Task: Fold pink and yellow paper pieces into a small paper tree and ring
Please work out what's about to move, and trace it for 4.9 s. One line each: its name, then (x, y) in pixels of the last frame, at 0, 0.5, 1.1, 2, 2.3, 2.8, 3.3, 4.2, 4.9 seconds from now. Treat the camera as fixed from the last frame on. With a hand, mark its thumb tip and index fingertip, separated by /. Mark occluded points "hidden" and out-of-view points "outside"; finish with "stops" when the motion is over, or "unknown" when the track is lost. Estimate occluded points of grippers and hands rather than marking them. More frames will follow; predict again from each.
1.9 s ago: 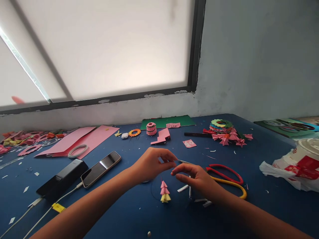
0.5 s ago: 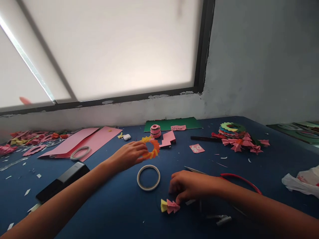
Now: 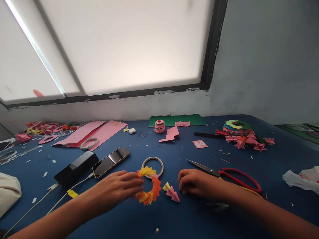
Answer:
orange and yellow paper ring: (149, 185) (149, 198) (156, 194) (154, 195) stops
pink and yellow paper tree: (171, 193) (170, 192) (166, 176) (165, 172) (170, 169) (173, 174) (176, 180) stops
white tape roll: (153, 167) (153, 167) (153, 167) (153, 167) (153, 167) (154, 161) (158, 154) (151, 156) (152, 155)
left hand: (133, 191)/(147, 192) (146, 206)/(152, 188) (158, 189)/(162, 183) (159, 184)/(161, 184) (157, 182)/(159, 180) (155, 168)/(157, 165) (158, 163)/(158, 165) (151, 153)/(145, 163) (156, 156)/(151, 165)
right hand: (184, 191)/(180, 195) (175, 207)/(175, 205) (175, 180)/(166, 183) (168, 188)/(168, 189) (174, 176)/(173, 180) (168, 185)/(167, 188) (175, 172)/(173, 173) (227, 179)/(227, 176) (221, 177)/(231, 179)

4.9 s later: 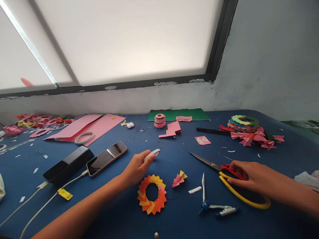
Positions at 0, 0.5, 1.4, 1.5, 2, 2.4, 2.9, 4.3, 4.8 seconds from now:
white tape roll: (152, 155) (154, 157) (154, 163) (154, 165) (157, 165) (161, 165) (161, 165) (165, 163) (164, 167)
scissors with red and yellow handles: (227, 173) (219, 163) (211, 171) (211, 171) (211, 171) (212, 172) (212, 172) (206, 175) (206, 178)
left hand: (155, 154)/(150, 164) (150, 149)/(145, 164) (153, 151)/(149, 162) (151, 148)/(148, 160) (154, 161)/(154, 165) (159, 163)/(158, 168) (156, 164)/(157, 173) (165, 157)/(159, 178) (171, 169)/(160, 184)
right hand: (225, 176)/(236, 179) (220, 170)/(218, 159) (212, 176)/(209, 165) (212, 176)/(208, 164) (213, 177)/(209, 165) (214, 177)/(210, 165) (214, 178)/(211, 166) (209, 180)/(203, 169) (210, 188)/(204, 173)

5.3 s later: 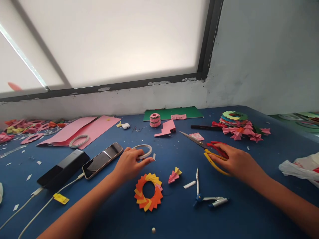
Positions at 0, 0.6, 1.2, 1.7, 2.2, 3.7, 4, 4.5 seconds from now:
white tape roll: (143, 152) (137, 154) stops
scissors with red and yellow handles: (209, 149) (208, 156) stops
small piece of white tape: (154, 157) (154, 163) (159, 173) (161, 174) (167, 179) (169, 185) (169, 188) (171, 198)
left hand: (154, 159)/(143, 164) (155, 166)/(155, 165) (159, 174)/(157, 172) (162, 177)/(160, 176) (168, 181)/(165, 181) (162, 186)/(168, 187) (162, 196)/(169, 190) (162, 199)/(165, 198)
right hand: (209, 155)/(211, 148) (207, 160)/(204, 155) (173, 188)/(167, 180) (174, 178)/(170, 174) (176, 176)/(172, 173) (177, 176)/(173, 178) (177, 181)/(173, 182) (179, 186)/(174, 187)

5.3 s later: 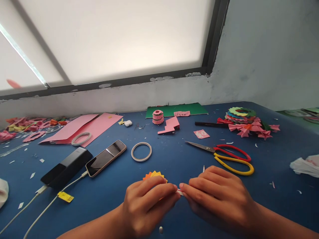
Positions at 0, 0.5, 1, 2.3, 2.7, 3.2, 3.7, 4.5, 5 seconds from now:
pink and yellow paper tree: hidden hidden hidden hidden hidden (186, 194) (187, 195) (188, 204) (184, 187)
small piece of white tape: (179, 192) (181, 194) (179, 193) (179, 190) (176, 188) (175, 190) (182, 190) (184, 196) (178, 182)
left hand: (174, 196)/(178, 195) (174, 197)/(176, 199) (172, 201)/(177, 197) (168, 204)/(175, 196) (168, 200)/(175, 192) (168, 202)/(173, 196) (173, 204)/(181, 196) (174, 202)/(179, 202) (166, 176)/(166, 176)
right hand: (186, 190)/(182, 191) (188, 192)/(183, 192) (186, 192)/(181, 191) (186, 191)/(183, 191) (184, 188)/(181, 186) (184, 194)/(183, 190) (183, 191)/(185, 191) (192, 194)/(193, 202) (183, 180)/(185, 187)

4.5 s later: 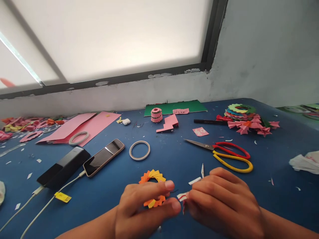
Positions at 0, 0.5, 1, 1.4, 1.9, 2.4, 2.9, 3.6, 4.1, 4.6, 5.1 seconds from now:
orange and yellow paper ring: (153, 186) (153, 186) (156, 186) (158, 186) (157, 187) (157, 187) (157, 187) (158, 188) (158, 187) (155, 185) (154, 166)
pink and yellow paper tree: (185, 205) (182, 187) (180, 186) (180, 186) (179, 186) (180, 186) (180, 185) (178, 179) (178, 179) (178, 179) (173, 177)
small piece of white tape: (182, 197) (176, 182) (178, 171) (166, 178) (163, 177) (164, 176) (164, 176) (164, 177) (164, 178) (163, 178) hidden
left hand: (171, 203)/(176, 203) (163, 176)/(163, 176) (161, 203)/(162, 175) (164, 204)/(162, 173) (155, 180)/(162, 179) (150, 179)/(163, 181) (150, 182)/(162, 183) (153, 185)/(159, 185) (153, 186)/(156, 188) (151, 177)/(160, 171) (155, 152)/(164, 145)
right hand: (189, 194)/(191, 202) (181, 179)/(182, 186) (179, 168)/(183, 173) (168, 175)/(171, 179) (166, 177)/(169, 180) (168, 176)/(168, 180) (167, 177)/(168, 180) (164, 181)/(169, 171) (164, 173)/(167, 170) (163, 172)/(164, 170) (160, 168)/(160, 169)

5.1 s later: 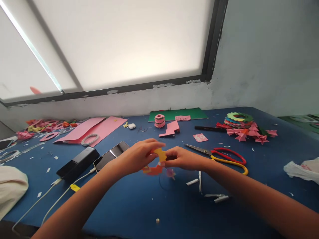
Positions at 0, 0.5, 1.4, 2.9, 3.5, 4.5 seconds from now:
orange and yellow paper ring: (155, 163) (167, 138) (174, 153) (186, 200) (182, 171) (174, 153)
pink and yellow paper tree: (170, 173) (170, 170) (174, 174) (177, 188) hidden (167, 184)
scissors with red and yellow handles: (216, 155) (216, 155) (216, 155) (214, 155) (222, 154) (221, 167)
left hand: (156, 153)/(165, 147) (173, 150)/(171, 150) (178, 164)/(175, 161) (180, 183)/(182, 181) (177, 175)/(179, 172) (172, 166)/(173, 159)
right hand: (161, 166)/(160, 168) (172, 151)/(170, 156) (175, 165)/(177, 174) (213, 155)/(219, 157) (216, 160)/(220, 149) (213, 172)/(224, 162)

